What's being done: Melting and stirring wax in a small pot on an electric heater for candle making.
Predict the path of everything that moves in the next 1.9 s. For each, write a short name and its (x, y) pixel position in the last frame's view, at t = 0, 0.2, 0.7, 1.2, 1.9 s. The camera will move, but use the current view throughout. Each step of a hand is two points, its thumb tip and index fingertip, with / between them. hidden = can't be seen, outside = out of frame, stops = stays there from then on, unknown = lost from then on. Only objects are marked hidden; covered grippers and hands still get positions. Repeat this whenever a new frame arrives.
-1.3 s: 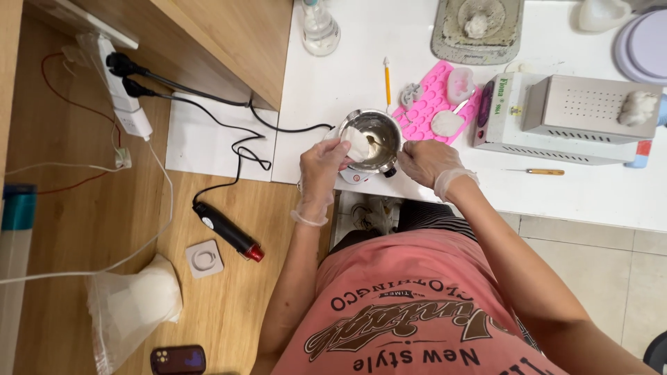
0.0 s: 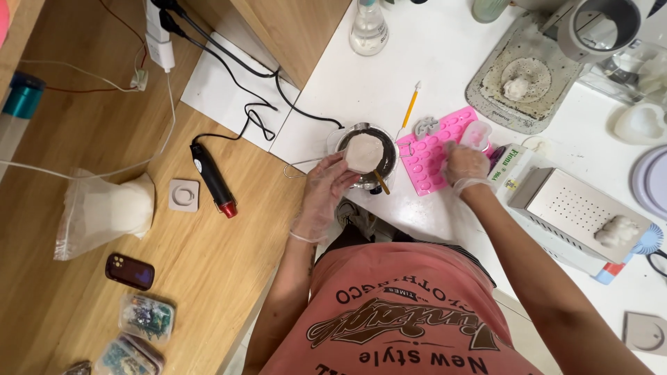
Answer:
white faceted wax piece: (364, 153) (364, 152) (352, 152) (337, 157) (336, 151)
smooth round white wax disc: (453, 147) (457, 143) (369, 148) (341, 155) (342, 154)
left hand: (342, 162)/(346, 154) (345, 163)/(348, 154) (334, 165)/(341, 149) (325, 165)/(332, 150) (334, 167)/(330, 141)
right hand: (449, 160)/(451, 153) (460, 141)/(461, 135) (386, 150)/(390, 144) (357, 153)/(366, 151) (356, 150)/(351, 138)

